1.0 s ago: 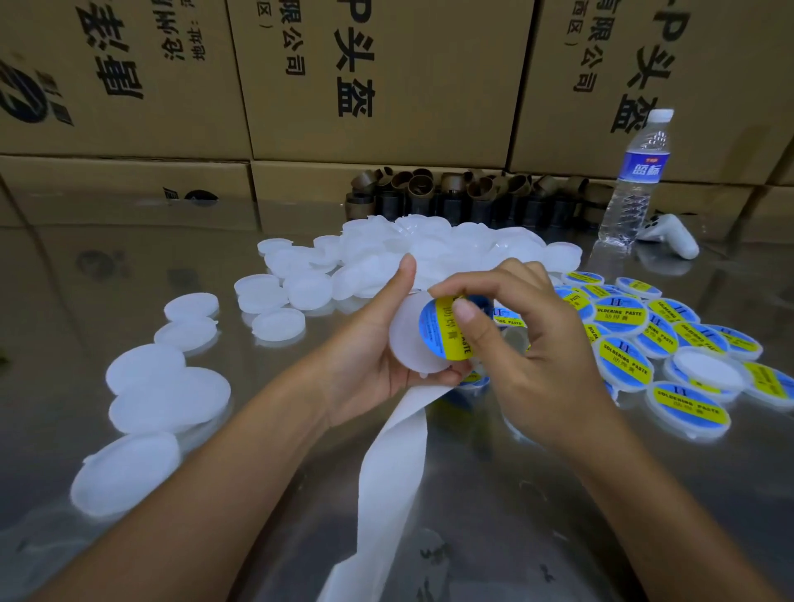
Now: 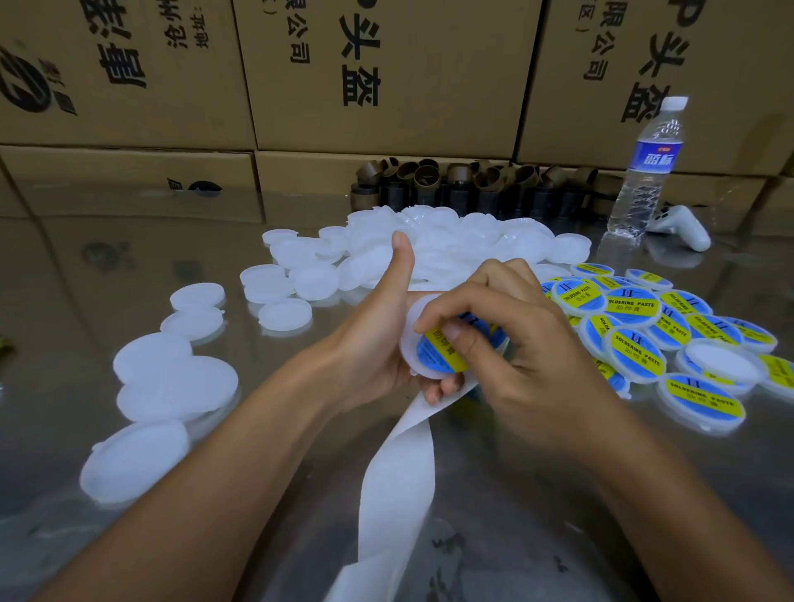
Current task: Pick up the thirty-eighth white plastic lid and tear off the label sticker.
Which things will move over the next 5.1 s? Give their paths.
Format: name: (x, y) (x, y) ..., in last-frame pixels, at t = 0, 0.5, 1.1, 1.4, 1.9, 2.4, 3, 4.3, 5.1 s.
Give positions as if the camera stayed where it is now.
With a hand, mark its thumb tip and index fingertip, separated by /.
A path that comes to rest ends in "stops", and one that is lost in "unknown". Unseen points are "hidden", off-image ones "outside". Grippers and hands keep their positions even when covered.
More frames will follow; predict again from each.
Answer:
round white plastic lid: (435, 335) (438, 336) (439, 339) (443, 343) (446, 343) (447, 336) (454, 315) (456, 268) (455, 279)
round blue and yellow label sticker: (447, 345) (445, 347) (444, 348) (447, 349) (447, 344) (448, 336) (455, 316) (456, 268) (455, 279)
label roll with white backing strip: (399, 465) (400, 468) (401, 469) (402, 472) (402, 471) (409, 471) (431, 466) (419, 448) (419, 448)
left hand: (412, 234)/(492, 350) (415, 235)/(490, 351) (411, 236)/(496, 352) (415, 242)/(494, 352) (409, 237)/(503, 350) (419, 229)/(517, 332) (472, 256)/(514, 310) (469, 298)/(466, 279) (444, 264)/(448, 278)
right hand: (442, 319)/(411, 328) (439, 320)/(408, 335) (437, 324)/(405, 329) (436, 328)/(408, 331) (435, 326)/(422, 252) (446, 311)/(443, 271) (475, 275)/(447, 272) (462, 281)/(473, 258) (479, 276)/(469, 245)

